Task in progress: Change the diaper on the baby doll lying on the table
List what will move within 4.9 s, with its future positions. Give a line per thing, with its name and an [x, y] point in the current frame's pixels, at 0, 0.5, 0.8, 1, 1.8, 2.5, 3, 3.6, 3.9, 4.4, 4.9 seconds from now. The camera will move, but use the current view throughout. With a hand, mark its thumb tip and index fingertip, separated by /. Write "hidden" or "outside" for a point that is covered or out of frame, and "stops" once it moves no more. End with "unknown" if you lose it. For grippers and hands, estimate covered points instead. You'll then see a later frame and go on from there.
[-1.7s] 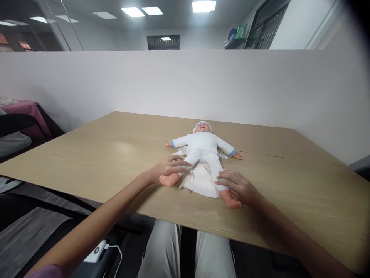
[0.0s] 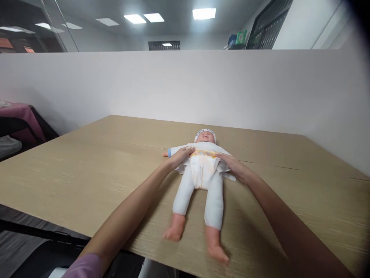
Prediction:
white diaper with orange print: [203, 169] [205, 174] [205, 178] [205, 180] [203, 182] [205, 176] [201, 175] [199, 178] [200, 178] [201, 177] [201, 174]
left hand: [197, 148]/[197, 154] [212, 151]/[209, 150] [226, 173]/[219, 159] [227, 177]/[218, 160] [221, 175]/[220, 158] [212, 164]/[212, 149] [180, 167]/[177, 164] [184, 152]/[179, 160] [197, 150]/[197, 160] [193, 154]/[190, 159] [198, 198]/[195, 202]
right hand: [215, 153]/[211, 155] [229, 171]/[232, 172] [229, 177]/[236, 179] [228, 178]/[237, 184] [218, 162]/[219, 166] [224, 172]/[216, 162] [208, 164]/[206, 158] [190, 164]/[191, 154] [195, 156]/[192, 151] [197, 156]/[197, 153] [206, 204]/[204, 202]

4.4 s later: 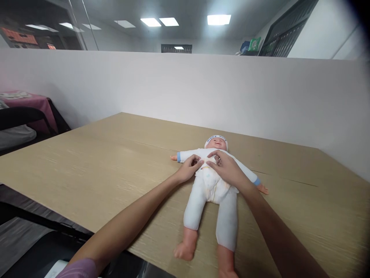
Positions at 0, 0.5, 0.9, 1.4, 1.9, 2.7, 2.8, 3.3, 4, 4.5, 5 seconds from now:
left hand: [206, 160]/[201, 164] [212, 207]/[207, 211] [213, 200]/[199, 199] [211, 197]/[203, 198] [209, 196]/[203, 187] [210, 191]/[208, 190] [210, 187]/[208, 189] [208, 184]/[208, 184] [206, 184]/[203, 186] [200, 178]/[196, 181] [195, 174]/[196, 175]
right hand: [210, 161]/[209, 159] [218, 214]/[217, 213] [219, 204]/[219, 206] [221, 209]/[216, 202] [222, 200]/[227, 197] [223, 202]/[223, 201] [221, 201]/[222, 202] [226, 195]/[226, 199] [228, 196]/[229, 199] [237, 188]/[239, 198] [238, 186]/[236, 187]

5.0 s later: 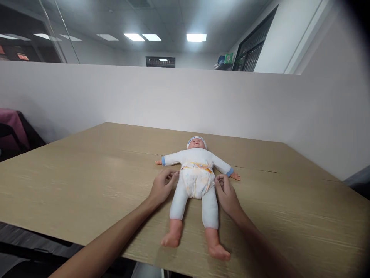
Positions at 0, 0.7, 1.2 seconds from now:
left hand: [178, 173]/[180, 175] [173, 173]/[171, 160] [179, 162]/[177, 154]
right hand: [216, 180]/[216, 181] [220, 178]/[221, 171] [217, 166]/[220, 162]

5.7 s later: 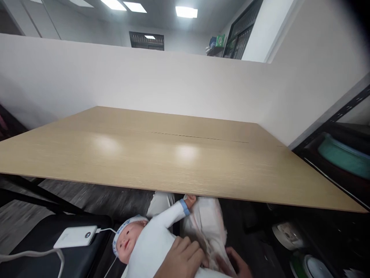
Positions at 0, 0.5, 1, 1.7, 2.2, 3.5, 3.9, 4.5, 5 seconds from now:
baby doll in white outfit: [165, 259] [164, 259] [163, 259] [160, 260] [160, 260] hidden [162, 253] [175, 242] [191, 206]
white diaper with orange print: [207, 230] [199, 234] [199, 228] [196, 227] [197, 229] [201, 206] stops
right hand: [214, 253]/[215, 259] [210, 227]/[217, 217] [211, 208]/[209, 203] [203, 223]/[208, 209] [201, 245]/[204, 225] [218, 212]/[211, 209] [171, 240]/[168, 230] [206, 224]/[199, 209] [223, 185]/[220, 181]

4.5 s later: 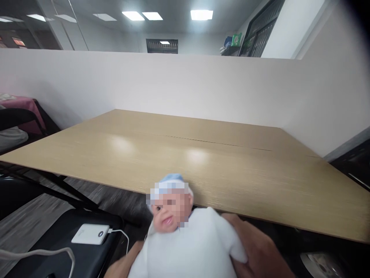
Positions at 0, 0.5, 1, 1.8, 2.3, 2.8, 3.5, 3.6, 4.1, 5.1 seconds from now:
baby doll in white outfit: [186, 263] [205, 222] [201, 189] [200, 143] stops
left hand: [160, 242]/[159, 226] [177, 197]/[175, 186] [174, 172]/[167, 169] [182, 139]/[177, 136] [179, 139]/[175, 133] [168, 136]/[168, 139] stops
right hand: [224, 250]/[214, 229] [242, 201]/[238, 195] [231, 183]/[231, 179] [220, 145]/[221, 142] [222, 148]/[228, 141] [235, 148]/[234, 149] [234, 147]/[232, 145] [234, 147]/[232, 145] [234, 147]/[232, 146] [235, 147]/[236, 149]

